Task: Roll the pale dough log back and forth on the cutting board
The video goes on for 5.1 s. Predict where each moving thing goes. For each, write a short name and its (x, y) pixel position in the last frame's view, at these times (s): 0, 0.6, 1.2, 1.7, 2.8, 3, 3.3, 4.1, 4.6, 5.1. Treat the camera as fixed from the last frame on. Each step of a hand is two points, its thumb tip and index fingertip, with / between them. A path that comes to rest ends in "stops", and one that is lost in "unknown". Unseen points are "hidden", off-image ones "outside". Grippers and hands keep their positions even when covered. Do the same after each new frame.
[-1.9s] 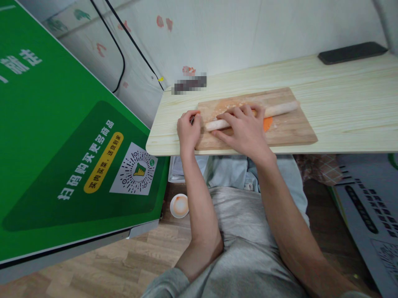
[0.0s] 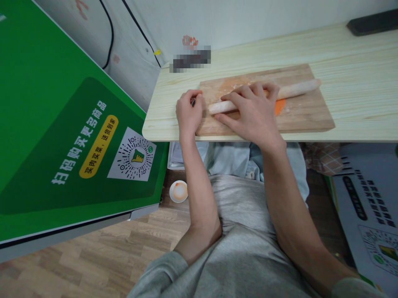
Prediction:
pale dough log: (264, 97) (265, 97) (265, 97) (265, 98) (268, 97) (263, 100) (237, 103) (266, 97) stops
left hand: (198, 95)/(202, 94) (201, 92)/(203, 94) (201, 92)/(203, 95) (205, 92)/(203, 94) (196, 97)/(203, 95) (191, 99)/(203, 95) (187, 93)/(197, 91) (196, 97)/(203, 94) stops
right hand: (215, 109)/(221, 101) (213, 111)/(217, 103) (216, 114)/(214, 104) (214, 116)/(211, 103) (215, 116)/(221, 100) (215, 117)/(223, 98) (218, 118)/(224, 97) (216, 115)/(220, 102) (213, 116)/(213, 102) (214, 114)/(217, 103)

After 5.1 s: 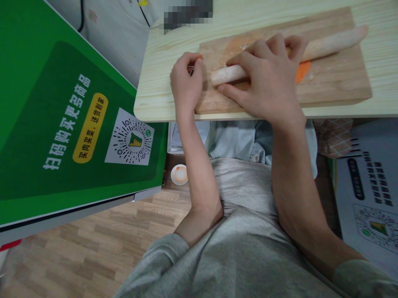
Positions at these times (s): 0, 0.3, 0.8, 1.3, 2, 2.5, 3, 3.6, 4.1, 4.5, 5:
right hand: (218, 83)/(221, 70) (217, 82)/(216, 69) (221, 85)/(219, 71) (218, 85)/(222, 69) (219, 87)/(226, 68) (216, 84)/(223, 70) (217, 87)/(225, 68) (216, 86)/(228, 65) stops

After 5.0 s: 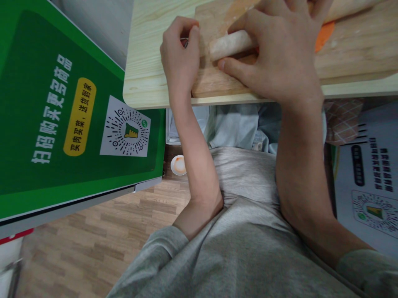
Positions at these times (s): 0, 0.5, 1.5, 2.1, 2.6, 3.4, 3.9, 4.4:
pale dough log: (303, 17) (288, 24) (302, 16) (299, 18) (293, 27) (294, 25) (295, 26) (295, 29)
right hand: (216, 61)/(231, 32) (216, 64)/(231, 33) (223, 50)/(230, 40) (224, 55)/(229, 40) (223, 58)/(232, 37) (223, 58)/(232, 38) (225, 65)/(231, 37) (227, 65)/(232, 37)

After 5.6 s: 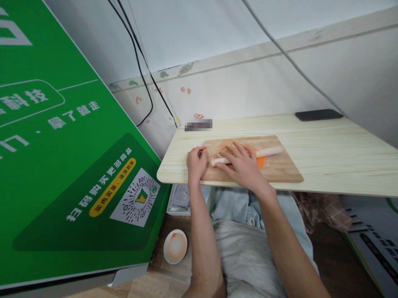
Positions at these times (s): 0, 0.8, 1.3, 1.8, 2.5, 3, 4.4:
right hand: (217, 162)/(219, 154) (219, 166)/(219, 156) (216, 166)/(218, 156) (218, 172)/(218, 159) (218, 169)/(218, 158) stops

